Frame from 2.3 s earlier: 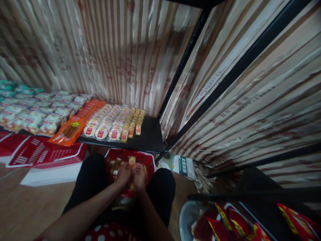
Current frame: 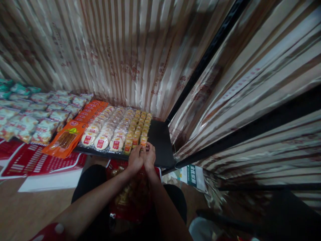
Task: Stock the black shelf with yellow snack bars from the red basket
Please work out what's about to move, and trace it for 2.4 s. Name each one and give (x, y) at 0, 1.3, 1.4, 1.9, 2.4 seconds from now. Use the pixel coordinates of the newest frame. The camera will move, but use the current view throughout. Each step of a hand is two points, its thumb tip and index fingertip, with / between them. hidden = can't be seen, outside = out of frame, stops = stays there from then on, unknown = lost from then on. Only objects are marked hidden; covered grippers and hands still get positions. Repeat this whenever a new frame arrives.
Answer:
left hand: (141, 152)/(143, 146) (139, 158)/(143, 152) (139, 158)/(143, 152) (140, 159)/(144, 151) (139, 162)/(144, 156)
right hand: (145, 147)/(145, 144) (153, 138)/(152, 134) (152, 137)/(151, 133) (149, 135)/(149, 132) (152, 144)/(152, 140)

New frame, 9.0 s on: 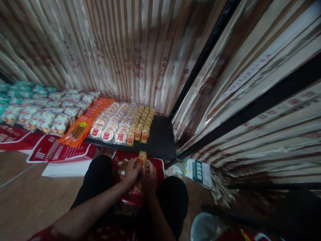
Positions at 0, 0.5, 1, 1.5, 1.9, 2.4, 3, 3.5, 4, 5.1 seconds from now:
yellow snack bar: (142, 158) (144, 146) (144, 143) (144, 142) (145, 142) (145, 141) (145, 140) (144, 141) (140, 138) (139, 139)
left hand: (140, 164)/(142, 160) (141, 151)/(142, 144) (141, 149)/(142, 141) (141, 148)/(143, 140) (140, 148)/(142, 139) (142, 152)/(145, 145) (140, 155)/(145, 146) (139, 152)/(141, 141) (137, 150)/(138, 141) (133, 168)/(137, 165)
right hand: (144, 166)/(145, 161) (146, 150)/(147, 146) (146, 146)/(147, 142) (146, 144)/(147, 141) (145, 143)/(147, 141) (146, 144)/(147, 141) (146, 146)/(147, 141) (146, 146)/(146, 142) (142, 144)/(142, 138) (141, 158)/(138, 156)

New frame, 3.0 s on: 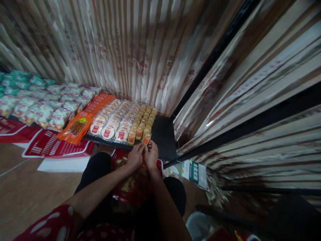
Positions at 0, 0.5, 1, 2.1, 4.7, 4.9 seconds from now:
yellow snack bar: (146, 140) (145, 141) (140, 137) stops
left hand: (140, 155)/(146, 146) (140, 152)/(143, 140) (138, 150)/(139, 140) (133, 167)/(137, 164) (129, 175)/(128, 175) (129, 176)/(129, 174)
right hand: (147, 146)/(148, 141) (147, 146)/(147, 142) (143, 144)/(143, 137) (142, 158)/(138, 155) (131, 177)/(131, 175) (132, 178)/(132, 172)

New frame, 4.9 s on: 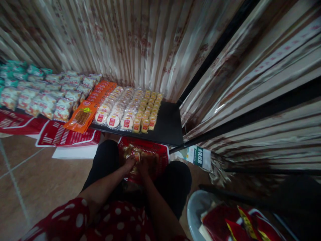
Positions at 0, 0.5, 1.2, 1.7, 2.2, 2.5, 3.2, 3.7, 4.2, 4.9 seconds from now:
yellow snack bar: (136, 157) (140, 157) (148, 151) (152, 141) (153, 131) (153, 127) (152, 126) stops
left hand: (136, 161)/(137, 160) (138, 161)/(139, 160) (144, 156)/(146, 151) (148, 148)/(150, 143) (149, 140)/(151, 133) (149, 139)/(152, 132) (147, 141)/(152, 134) (147, 141)/(152, 133) (146, 140)/(152, 132) (143, 133)/(136, 121)
right hand: (139, 163)/(139, 157) (141, 162)/(141, 161) (149, 157)/(149, 156) (153, 147)/(153, 144) (156, 136)/(156, 133) (155, 133)/(155, 131) (154, 131)/(155, 128) (154, 131)/(155, 130) (154, 131)/(154, 131) (153, 125)/(159, 119)

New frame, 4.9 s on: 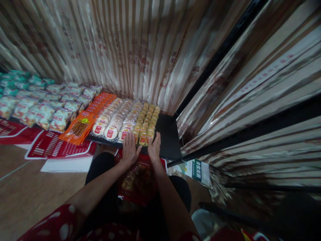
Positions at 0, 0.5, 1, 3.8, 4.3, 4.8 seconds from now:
yellow snack bar: hidden hidden hidden (131, 173) (132, 174) (129, 182)
right hand: (151, 137)/(157, 132) (149, 136)/(155, 131) (149, 134)/(154, 129) (143, 163)/(145, 163) unknown

